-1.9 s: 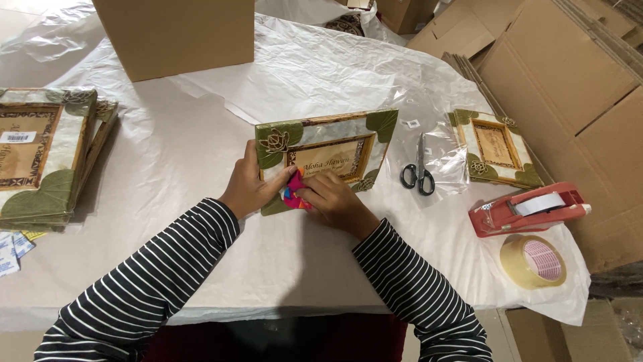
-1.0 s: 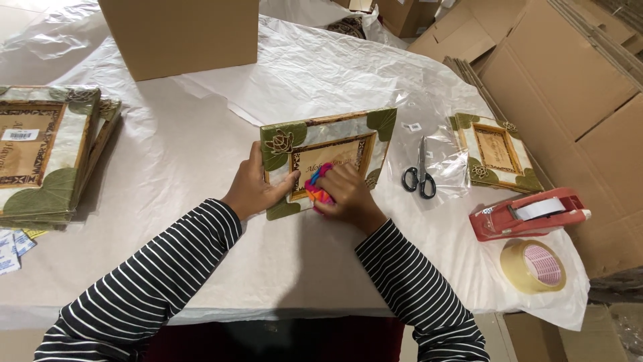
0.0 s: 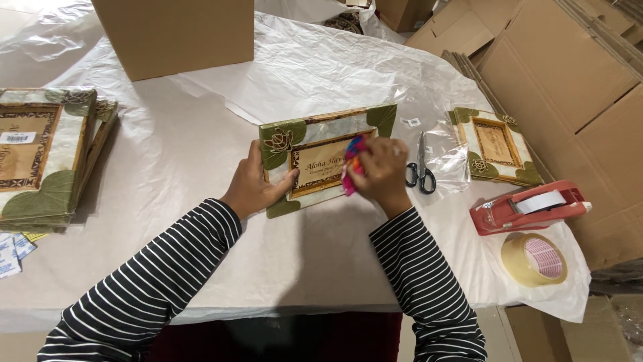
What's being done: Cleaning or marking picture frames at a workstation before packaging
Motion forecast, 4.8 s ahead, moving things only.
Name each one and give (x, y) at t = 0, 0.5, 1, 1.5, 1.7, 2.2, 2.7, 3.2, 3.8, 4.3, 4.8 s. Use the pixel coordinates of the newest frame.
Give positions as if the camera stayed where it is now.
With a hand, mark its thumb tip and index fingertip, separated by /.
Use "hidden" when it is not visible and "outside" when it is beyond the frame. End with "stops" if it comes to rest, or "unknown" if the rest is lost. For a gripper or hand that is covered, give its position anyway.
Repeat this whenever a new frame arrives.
pink, blue and orange cloth: (353, 162) (356, 168) (328, 202) (306, 205) (305, 195) (309, 164) (351, 149) (344, 169) (299, 189) (321, 160) (320, 158)
left hand: (293, 177)/(278, 150) (291, 175)/(276, 149) (291, 173)/(277, 146) (294, 178)/(279, 155) (297, 179)/(282, 158) (301, 185)/(280, 160) (295, 172)/(276, 142) (293, 168)/(273, 140) (291, 165)/(271, 137) (291, 170)/(274, 144) (277, 152)/(273, 133)
right hand: (351, 160)/(362, 163) (355, 158)/(359, 164) (324, 186)/(327, 182) (306, 195)/(303, 188) (311, 188)/(306, 178) (307, 184)/(305, 173) (352, 148)/(353, 145) (349, 172)/(348, 173) (293, 205)/(291, 187) (315, 177)/(322, 154) (313, 185)/(321, 154)

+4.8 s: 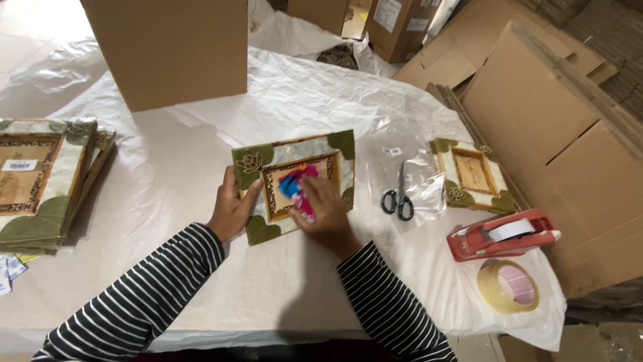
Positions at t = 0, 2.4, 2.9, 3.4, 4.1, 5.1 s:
green and white Aloha Hawaii picture frame: (297, 185) (285, 213) stops
pink, blue and orange cloth: (298, 188) (275, 222) (293, 204) (282, 215) (269, 176) (307, 160)
right hand: (292, 213)/(299, 184) (278, 237)/(273, 220) (296, 216)/(294, 201) (290, 223)/(280, 214) (273, 182)/(272, 179) (302, 166)/(303, 161)

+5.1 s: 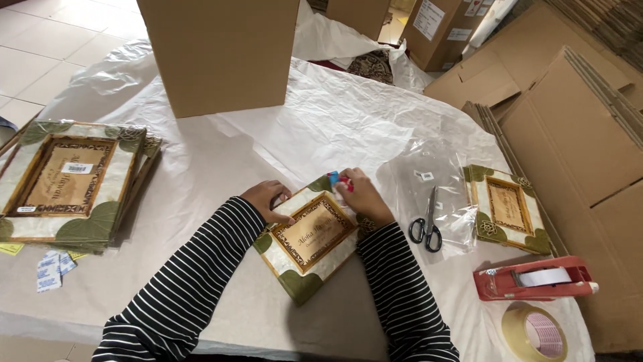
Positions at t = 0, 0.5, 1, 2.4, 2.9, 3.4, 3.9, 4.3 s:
green and white Aloha Hawaii picture frame: (313, 232) (306, 239) (309, 240) (325, 194) stops
pink, blue and orange cloth: (340, 183) (336, 187) (344, 184) (382, 168) (392, 158) (389, 169) (395, 156) (389, 174)
left hand: (292, 224)/(289, 197) (291, 223)/(289, 199) (295, 216)/(292, 196) (285, 178)/(281, 160) (286, 179)/(283, 165) stops
right hand: (334, 188)/(335, 182) (323, 195)/(336, 190) (325, 187)/(336, 187) (395, 158)/(380, 141) (398, 151)/(403, 143) (401, 159)/(382, 142) (398, 171)/(405, 147) (390, 180)/(393, 157)

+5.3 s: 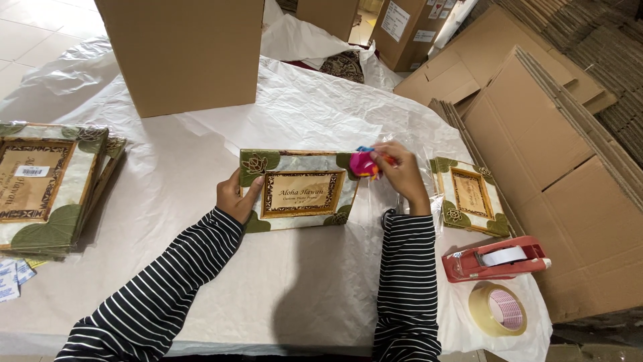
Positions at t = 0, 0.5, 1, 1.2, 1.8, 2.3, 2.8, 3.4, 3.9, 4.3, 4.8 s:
pink, blue and orange cloth: (367, 163) (381, 166) (346, 178) (347, 181) (366, 171) (348, 146) (345, 157) (351, 153) (347, 158) (345, 156) (348, 152)
right hand: (371, 156)/(371, 155) (390, 146)/(390, 144) (350, 158)/(348, 145) (341, 160)/(344, 141) (374, 141)/(369, 154) (344, 152)/(346, 152) (337, 160)/(346, 146) (356, 146)/(349, 150) (339, 159)/(348, 146) (341, 150)/(340, 149) (354, 148)/(345, 148)

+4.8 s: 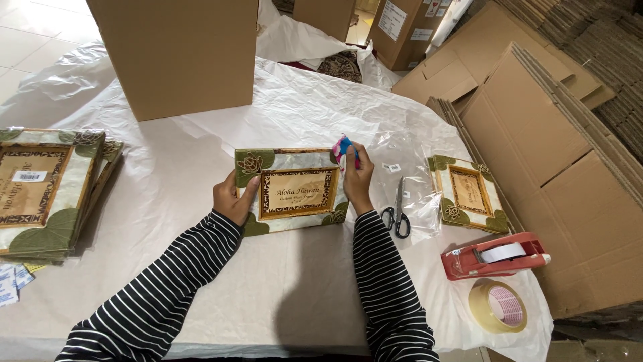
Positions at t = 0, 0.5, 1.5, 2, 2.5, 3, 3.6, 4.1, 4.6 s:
pink, blue and orange cloth: (345, 151) (348, 150) (353, 147) (353, 147) (351, 146) (351, 147) (350, 147) (397, 156) (352, 149)
right hand: (350, 147)/(342, 147) (352, 148)/(345, 156) (358, 149)/(349, 159) (355, 148)/(345, 154) (353, 148)/(343, 155) (351, 152)/(344, 165) (351, 151)/(343, 167) (399, 138)/(396, 145) (353, 145)/(345, 146)

